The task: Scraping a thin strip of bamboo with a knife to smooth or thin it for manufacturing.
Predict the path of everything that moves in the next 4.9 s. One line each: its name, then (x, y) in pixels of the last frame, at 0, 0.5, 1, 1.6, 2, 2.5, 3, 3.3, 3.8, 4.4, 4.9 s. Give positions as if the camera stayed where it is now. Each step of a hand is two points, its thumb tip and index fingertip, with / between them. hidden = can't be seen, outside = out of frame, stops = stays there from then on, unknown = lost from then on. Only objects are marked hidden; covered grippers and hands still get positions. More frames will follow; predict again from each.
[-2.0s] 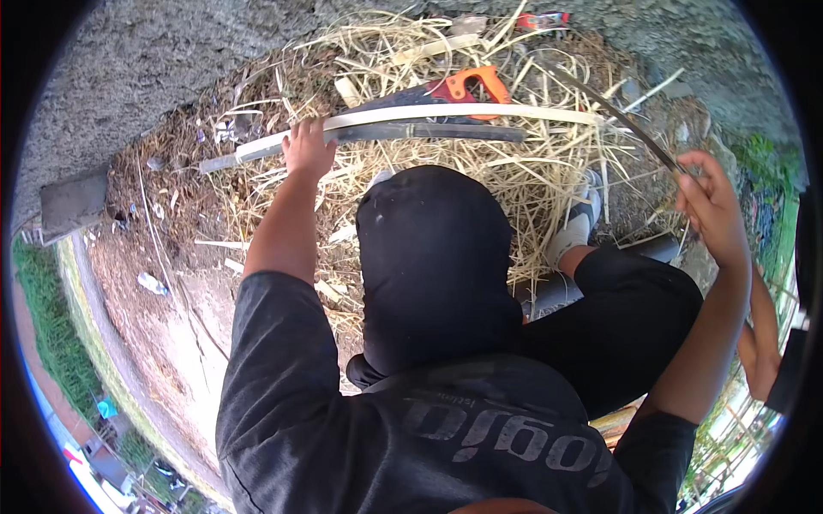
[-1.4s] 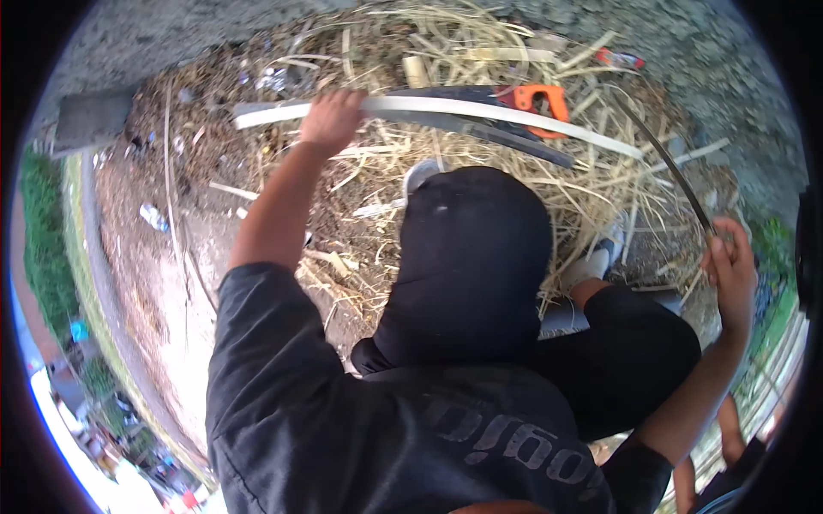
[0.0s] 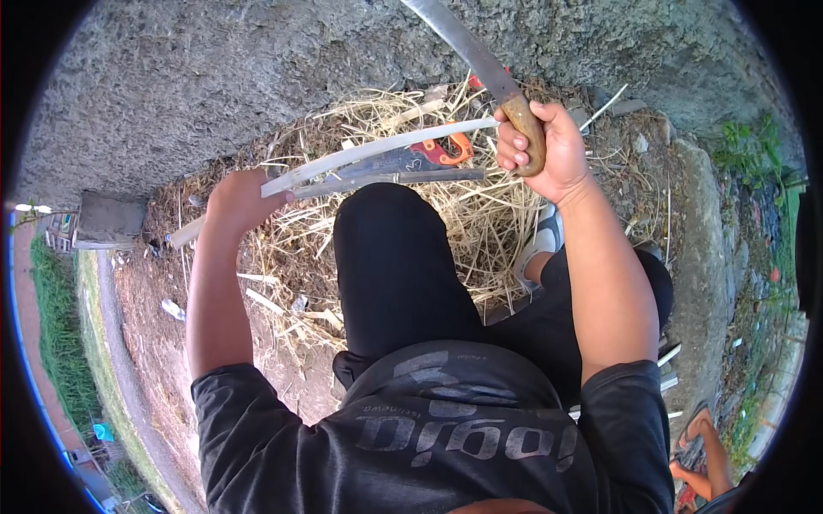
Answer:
long pale bamboo strip: (345, 157) (342, 147) (344, 142) (355, 140) (343, 149) (336, 156) (345, 164) (347, 163) (346, 159) (329, 155) (329, 154)
long knife with wooden handle: (489, 71) (477, 103) (438, 136) (452, 129) (512, 143) (514, 144) (404, 162) (472, 146) (502, 146) (397, 139) (409, 138)
left hand: (291, 197)/(267, 195) (286, 175)/(264, 173) (286, 168)/(270, 167) (287, 168)/(266, 170) (256, 188)/(239, 190) (259, 193)/(240, 198) (288, 195)/(267, 202) (280, 196)/(266, 202) (264, 196)/(250, 198) (271, 181)/(255, 181) (274, 181)/(257, 185)
right hand: (536, 99)/(502, 115) (492, 148)/(489, 142) (438, 163)/(450, 160) (462, 147)/(475, 164) (512, 146)/(512, 172) (515, 147)/(517, 170) (443, 191)/(458, 194) (476, 155)/(481, 171) (498, 150)/(501, 170) (435, 164)/(448, 174) (447, 163)/(459, 174)

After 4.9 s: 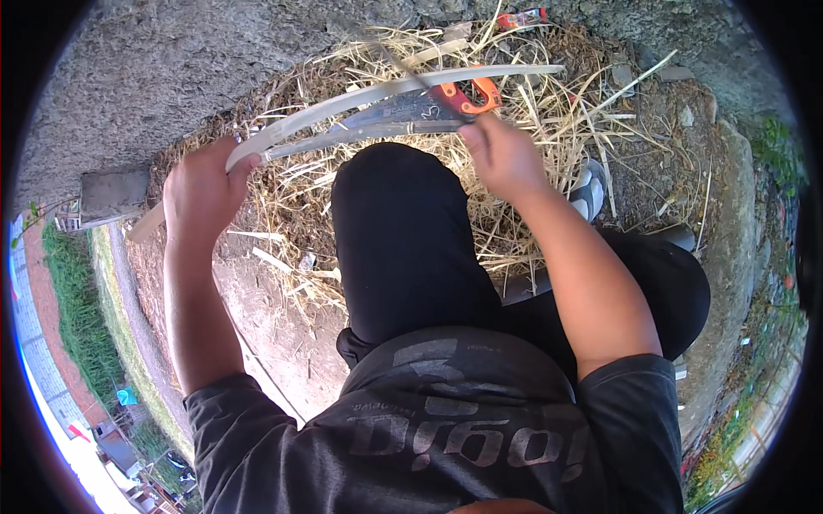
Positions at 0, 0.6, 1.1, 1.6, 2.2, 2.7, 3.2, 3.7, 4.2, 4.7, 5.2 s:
long pale bamboo strip: (321, 111) (353, 118) (359, 128) (358, 130) (366, 137) (359, 139) (348, 148) (346, 146) (343, 148) (342, 156) (331, 150)
long knife with wooden handle: (424, 86) (413, 116) (468, 107) (472, 114) (544, 101) (480, 110) (449, 119) (434, 126) (473, 121) (511, 112) (512, 110)
left hand: (254, 152)/(236, 158) (263, 164)/(245, 177) (273, 182)/(254, 194) (262, 187)/(245, 206) (267, 199)/(256, 219) (259, 209)/(248, 219) (241, 230)/(231, 239) (241, 222)/(229, 231) (237, 231)/(226, 241) (238, 241)/(228, 250) (238, 226)/(225, 235)
right hand: (472, 119)/(486, 131) (450, 151)/(468, 152) (496, 145)/(512, 155) (492, 147)/(507, 157) (546, 126)/(555, 144) (501, 143)/(517, 153) (486, 147)/(502, 156) (471, 155)/(489, 158) (489, 152)/(505, 161) (516, 142)/(529, 155) (519, 137)/(531, 151)

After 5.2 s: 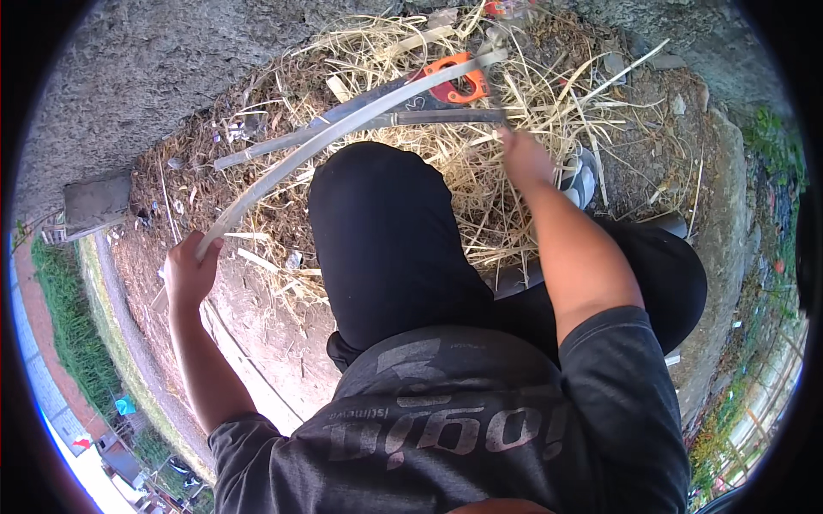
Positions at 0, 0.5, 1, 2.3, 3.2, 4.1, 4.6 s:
long pale bamboo strip: (309, 149) (285, 135) (264, 133) (286, 131) (288, 140) (299, 149) (306, 151)
long knife with wooden handle: (496, 98) (431, 93) (387, 87) (512, 89) (403, 109) (465, 88) (461, 92)
left hand: (218, 236)/(206, 245) (196, 210)/(184, 220) (193, 195)/(177, 206) (170, 217)/(159, 221) (186, 222)/(183, 246) (204, 231)/(204, 252) (216, 231)/(217, 262)
right hand: (505, 126)/(517, 140) (450, 125)/(469, 132) (421, 132)/(439, 129) (520, 118)/(527, 133) (432, 143)/(449, 142) (500, 96)/(488, 127) (495, 103)/(482, 132)

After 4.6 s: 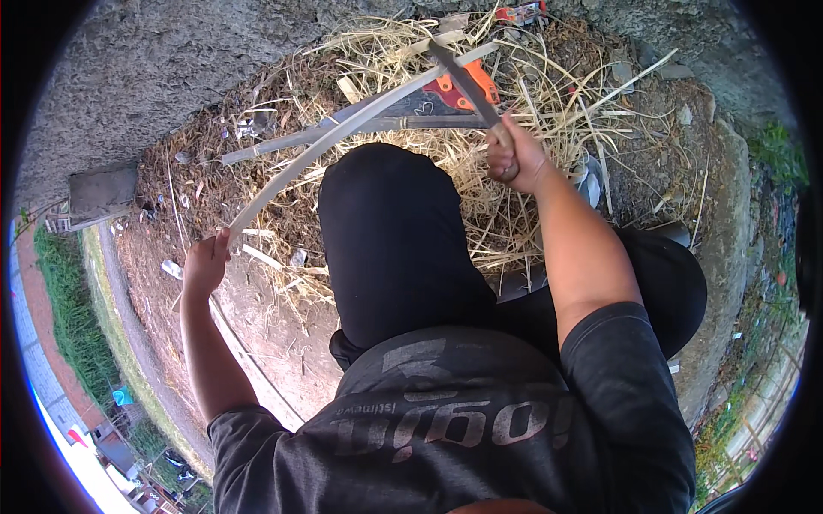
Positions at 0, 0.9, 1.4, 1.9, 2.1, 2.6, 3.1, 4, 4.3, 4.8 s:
long pale bamboo strip: (318, 148) (322, 151) (338, 148) (277, 120) (220, 78) hidden hidden outside (307, 21) (274, 47)
long knife with wooden handle: (475, 96) (445, 113) (414, 104) outside outside hidden hidden outside outside outside
left hand: (224, 224)/(223, 255) (238, 221)/(236, 247) (239, 252)/(242, 279) (219, 320)/(239, 331) (224, 276)/(250, 274) (208, 12)/outside (435, 21)/(490, 21) unknown
right hand: (507, 108)/(494, 137) (486, 120)/(479, 153) (459, 106)/(465, 147) (517, 3)/(508, 31) outside outside outside (501, 40)/(519, 19) (525, 65)/(533, 35) (529, 73)/(544, 48)

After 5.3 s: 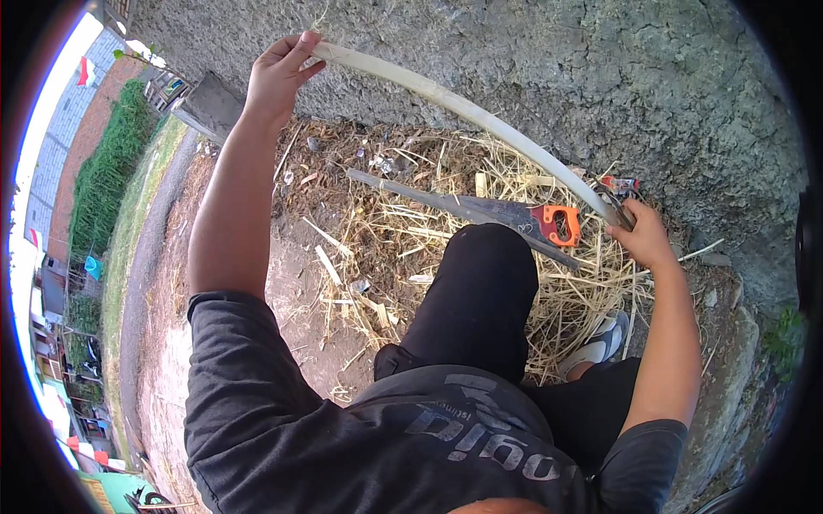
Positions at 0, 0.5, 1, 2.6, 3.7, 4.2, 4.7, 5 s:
long pale bamboo strip: (499, 127) (527, 135) (522, 147) (525, 173) (539, 176) (527, 184) (525, 186) (546, 192)
long knife with wooden handle: (594, 182) (614, 198) (605, 191) (593, 185) (592, 191) (582, 191) (576, 193) (588, 201)
left hand: (305, 32)/(317, 35) (323, 79)/(314, 77) (376, 68)/(365, 53) (373, 88)/(371, 82) (428, 146)/(404, 107) (484, 172)/(483, 156) (477, 162)/(475, 161) (382, 113)/(379, 113)
right hand: (609, 228)/(625, 220) (617, 233)/(630, 223) (616, 234)/(631, 222) (622, 238)/(631, 224) (618, 241)/(627, 227) (611, 241)/(621, 227) (610, 243)/(619, 229) (617, 248)/(624, 234)

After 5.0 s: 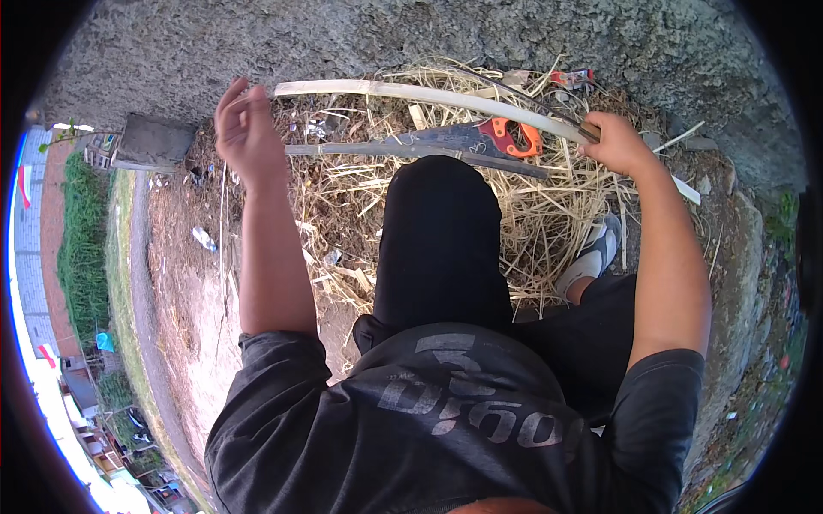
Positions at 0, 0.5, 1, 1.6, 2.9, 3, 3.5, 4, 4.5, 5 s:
long pale bamboo strip: (482, 104) (481, 108) (450, 127) (431, 146) (414, 118) (417, 117) (424, 114) (424, 113) (417, 102) (422, 107)
long knife with wooden handle: (534, 102) (532, 101) (596, 97) (662, 88) (461, 147) (484, 141) (504, 143) (529, 136) (485, 115) (476, 127)
left hand: (258, 91)/(256, 92) (322, 118)/(292, 68) (351, 142)/(332, 134) (328, 181)/(309, 171) (360, 137)/(323, 139) (364, 137)/(326, 141) (368, 133)/(333, 132) (363, 132)/(334, 133) (343, 119)/(312, 128) (346, 120)/(308, 131)
right hand: (583, 147)/(587, 129) (585, 143)/(587, 125) (609, 126)/(616, 110) (652, 121)/(667, 131) (500, 207)/(520, 221) (508, 198)/(524, 214) (524, 186)/(537, 203) (536, 179)/(543, 195) (503, 161)/(515, 171) (514, 168)/(522, 182)

